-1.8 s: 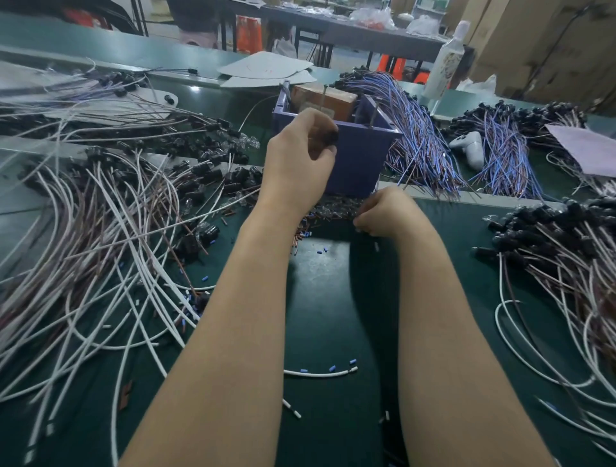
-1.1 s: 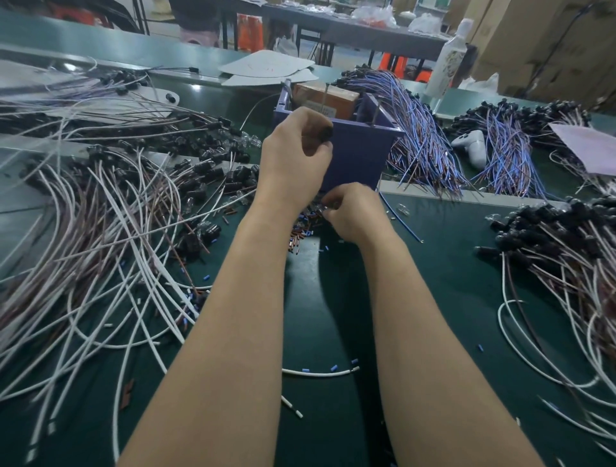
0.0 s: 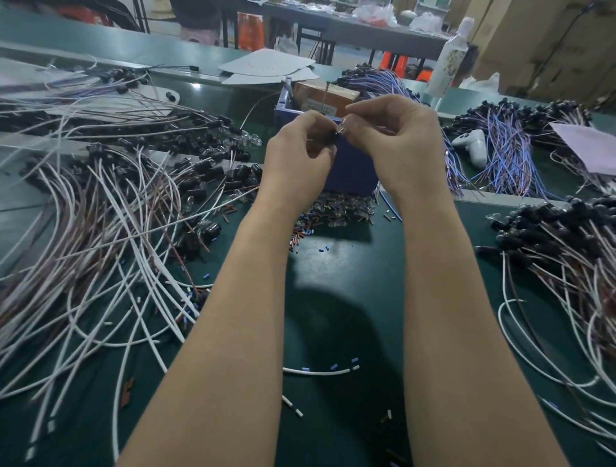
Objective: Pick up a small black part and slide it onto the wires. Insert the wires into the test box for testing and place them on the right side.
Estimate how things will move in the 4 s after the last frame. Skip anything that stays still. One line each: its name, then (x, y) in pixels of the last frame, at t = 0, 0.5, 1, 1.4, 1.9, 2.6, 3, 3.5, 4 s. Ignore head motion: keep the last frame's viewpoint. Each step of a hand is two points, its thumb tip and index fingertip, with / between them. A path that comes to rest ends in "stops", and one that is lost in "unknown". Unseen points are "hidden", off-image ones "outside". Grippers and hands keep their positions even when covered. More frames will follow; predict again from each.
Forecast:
black bulb socket with white and brown wires: (332, 136) (341, 137) (344, 140) (342, 143) (364, 193) (318, 373) (338, 318) (339, 289) (355, 276)
small clear glass bulb: (341, 128) hidden hidden hidden hidden (313, 395) (336, 335) (335, 301) (358, 290)
left hand: (330, 146)/(339, 132) (340, 143)/(343, 134) (342, 145)/(347, 140) (347, 149)/(347, 138) (269, 107)/(292, 111) (281, 126)/(288, 148) (310, 127)/(327, 159) (325, 126)/(338, 146) (318, 139)/(320, 160)
right hand: (348, 124)/(346, 114) (351, 121)/(348, 119) (349, 131)/(346, 132) (344, 136)/(346, 137) (360, 185)/(358, 202) (332, 191)/(323, 199) (345, 179)/(339, 181) (345, 173)/(340, 168) (372, 153)/(372, 156)

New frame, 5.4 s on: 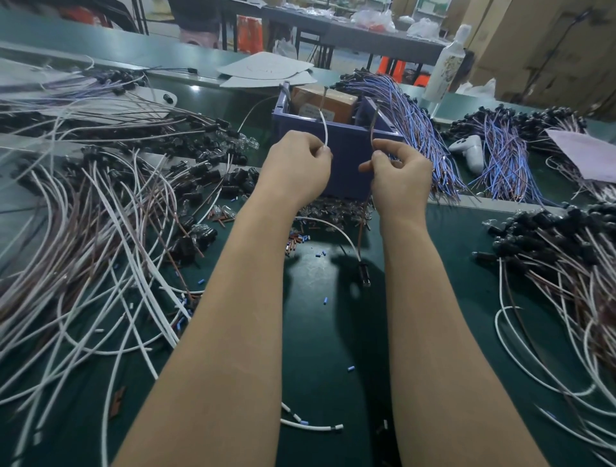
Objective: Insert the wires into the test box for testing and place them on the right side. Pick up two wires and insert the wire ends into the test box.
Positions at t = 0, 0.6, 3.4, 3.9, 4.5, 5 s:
left hand: (322, 144)/(320, 165) (288, 112)/(263, 87) unknown
right hand: (378, 153)/(370, 143) (370, 176)/(359, 168) unknown

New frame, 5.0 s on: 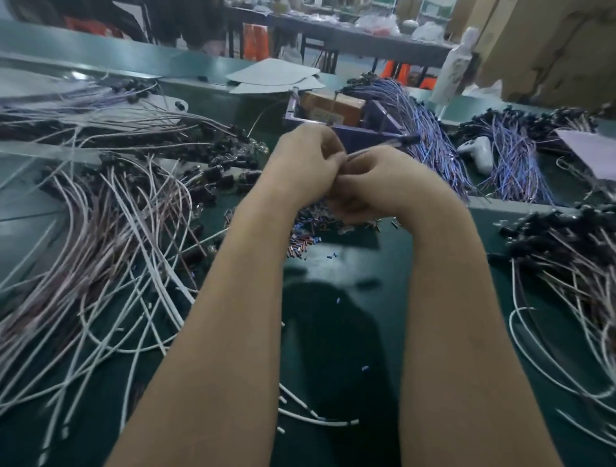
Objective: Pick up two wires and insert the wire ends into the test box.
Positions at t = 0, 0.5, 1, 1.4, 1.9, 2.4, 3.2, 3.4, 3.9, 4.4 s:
black bulb socket with white and brown wires: (408, 141) (386, 155) (373, 150) (349, 154) (369, 151) (356, 225) (311, 332) (392, 352) hidden hidden
small clear glass bulb: hidden (403, 157) (387, 147) hidden hidden hidden (309, 350) hidden hidden hidden
left hand: (342, 150)/(345, 155) (317, 153)/(320, 161) (311, 163)/(311, 171) (340, 156)/(343, 152) (358, 152)/(331, 166) (291, 113)/(311, 131) (360, 205)/(353, 221) (284, 133)/(295, 141) (338, 168)/(341, 191) (345, 203)/(341, 226)
right hand: (329, 183)/(324, 193) (416, 139)/(383, 154) (385, 148)/(372, 140) (356, 147)/(354, 148) (375, 131)/(385, 141) (333, 171)/(334, 193) (333, 165)/(328, 187) (333, 178)/(330, 201) (352, 141)/(339, 144) (365, 140)/(350, 141)

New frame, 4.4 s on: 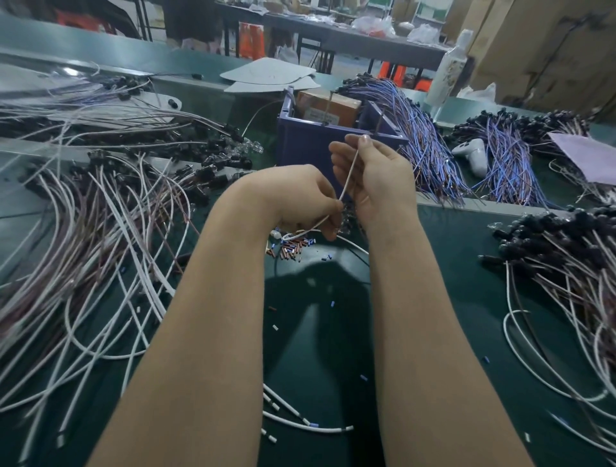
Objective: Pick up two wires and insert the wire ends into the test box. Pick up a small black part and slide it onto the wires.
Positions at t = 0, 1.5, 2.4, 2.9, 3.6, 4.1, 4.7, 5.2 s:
black bulb socket with white and brown wires: hidden (376, 273) (377, 264) (379, 264) (386, 265) (389, 266) (333, 177) (335, 178)
small clear glass bulb: hidden hidden (390, 269) hidden hidden (401, 269) (367, 163) (376, 169)
left hand: (340, 203)/(335, 227) (335, 145)/(344, 154) (290, 148)/(293, 149) (259, 151)/(270, 158) (289, 155)/(294, 153) (373, 125)/(369, 122) (334, 182)/(335, 179) (347, 184)/(343, 179)
right hand: (360, 140)/(345, 141) (324, 173)/(316, 184) (366, 164)/(370, 151) (373, 166)/(373, 141) (380, 163)/(379, 139) (414, 162)/(401, 149) (366, 161)/(361, 167) (380, 169)/(384, 176)

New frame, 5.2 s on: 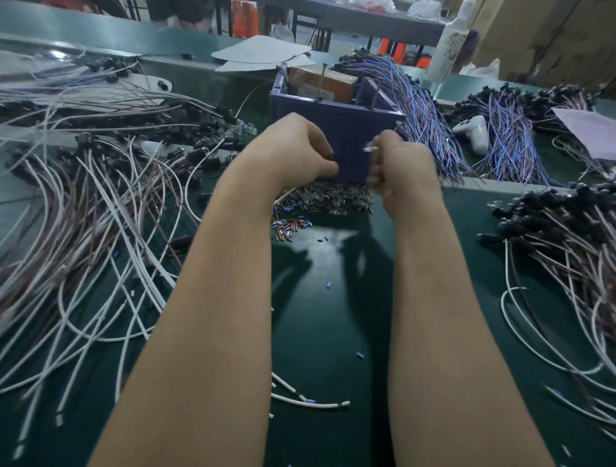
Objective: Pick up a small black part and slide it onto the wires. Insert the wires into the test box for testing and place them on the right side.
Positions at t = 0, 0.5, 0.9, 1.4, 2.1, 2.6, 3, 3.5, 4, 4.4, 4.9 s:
black bulb socket with white and brown wires: (327, 157) (319, 128) (335, 123) (330, 129) (322, 144) (320, 143) (325, 145) (331, 139) (325, 152) (351, 146) (368, 236)
small clear glass bulb: hidden hidden hidden hidden (334, 177) (332, 140) hidden hidden hidden hidden hidden
left hand: (340, 163)/(336, 158) (320, 144)/(325, 128) (332, 125)/(333, 126) (335, 131)/(334, 120) (321, 152)/(329, 138) (318, 151)/(326, 137) (322, 153)/(334, 142) (330, 144)/(331, 144) (323, 154)/(325, 153) (340, 133)/(317, 168) (289, 103)/(308, 120)
right hand: (374, 147)/(378, 154) (347, 146)/(338, 138) (341, 110)/(345, 111) (339, 111)/(333, 140) (341, 178)/(330, 180) (339, 146)/(335, 136) (331, 135)/(326, 129) (337, 129)/(338, 130) (334, 141)/(327, 147) (356, 134)/(355, 146) (342, 175)/(335, 195)

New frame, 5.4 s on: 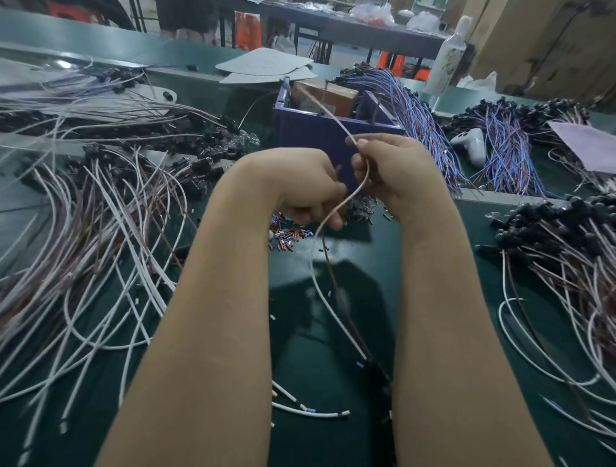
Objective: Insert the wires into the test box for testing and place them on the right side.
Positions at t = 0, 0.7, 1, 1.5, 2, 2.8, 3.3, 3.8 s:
black bulb socket with white and brown wires: (378, 376) (264, 274) (222, 237) (218, 221) (213, 222) (224, 220) (227, 222) (230, 222)
small clear glass bulb: hidden hidden hidden (200, 226) (197, 225) (208, 221) (214, 221) (217, 220)
left hand: (338, 186)/(335, 213) (327, 132)/(321, 124) (329, 150)/(328, 149) (304, 133)/(313, 154) (302, 136)/(298, 144) (305, 136)/(302, 136) (307, 140)/(315, 134) (313, 141)/(320, 137)
right hand: (357, 146)/(346, 147) (338, 131)/(336, 136) (341, 130)/(337, 144) (398, 115)/(374, 133) (380, 151)/(382, 134) (401, 154)/(391, 146) (385, 151)/(376, 136) (385, 153)/(375, 136)

